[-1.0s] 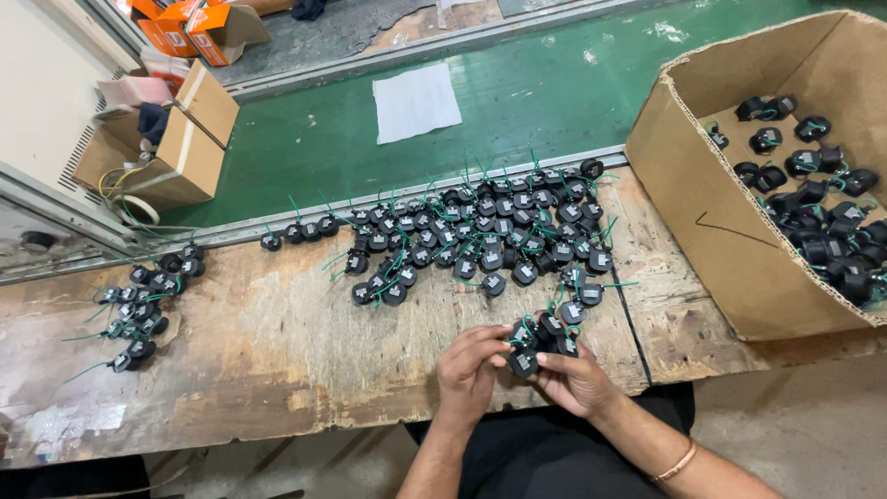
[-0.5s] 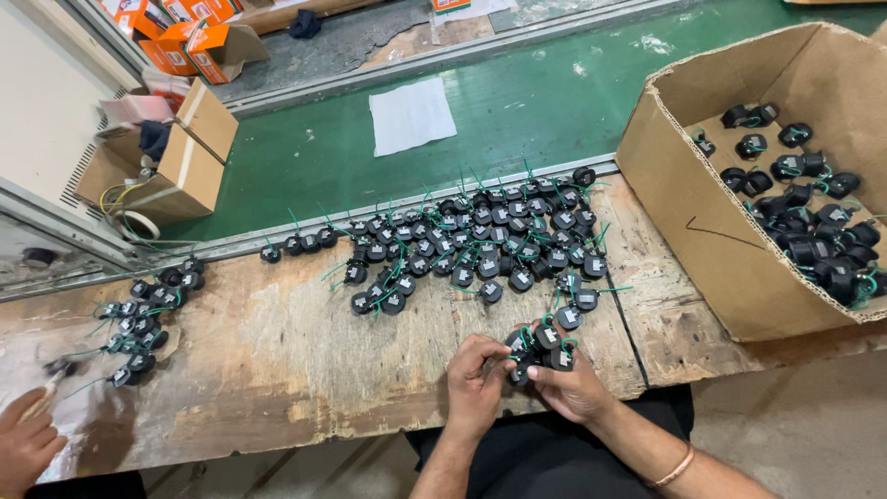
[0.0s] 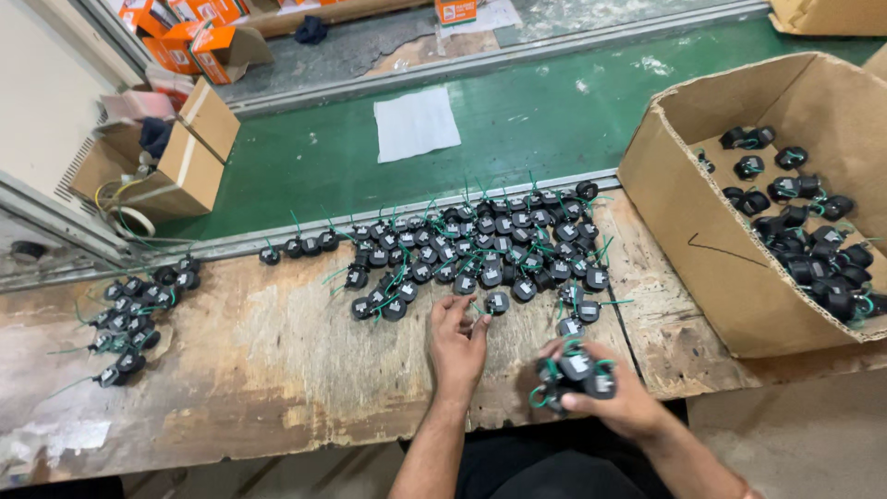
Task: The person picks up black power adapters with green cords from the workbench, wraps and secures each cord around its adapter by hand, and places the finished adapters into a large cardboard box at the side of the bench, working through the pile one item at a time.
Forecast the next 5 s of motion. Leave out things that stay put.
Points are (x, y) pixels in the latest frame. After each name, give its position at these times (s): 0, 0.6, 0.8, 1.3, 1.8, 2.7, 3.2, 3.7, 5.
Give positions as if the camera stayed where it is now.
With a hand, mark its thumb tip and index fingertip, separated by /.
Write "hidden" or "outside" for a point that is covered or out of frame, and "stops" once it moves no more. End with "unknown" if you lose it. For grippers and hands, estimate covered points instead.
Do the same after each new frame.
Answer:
black adapter with green cord: (498, 302) (469, 327) (481, 342) (529, 387) (531, 408) hidden hidden hidden hidden
black adapter with green cord: (443, 273) (443, 273) (443, 273) (443, 273) (478, 308) (544, 376) (552, 374) (556, 375) hidden
black adapter with green cord: (464, 284) (464, 284) (464, 284) (464, 284) (464, 284) (464, 284) (464, 284) (463, 332) (567, 383)
left hand: (484, 315)/(468, 294) (459, 321)/(460, 314) (476, 329)/(477, 327) (518, 376)/(514, 369) (476, 287)/(469, 274) (528, 378)/(530, 369) (493, 308)/(473, 286) (476, 334)/(467, 319) (492, 300)/(490, 271)
right hand: (563, 398)/(554, 355) (793, 296)/(810, 268) (672, 339)/(683, 307) (518, 407)/(504, 390) (518, 414)/(507, 393) (520, 387)/(513, 358) (528, 387)/(525, 355) (534, 377)/(519, 366) (522, 394)/(541, 374)

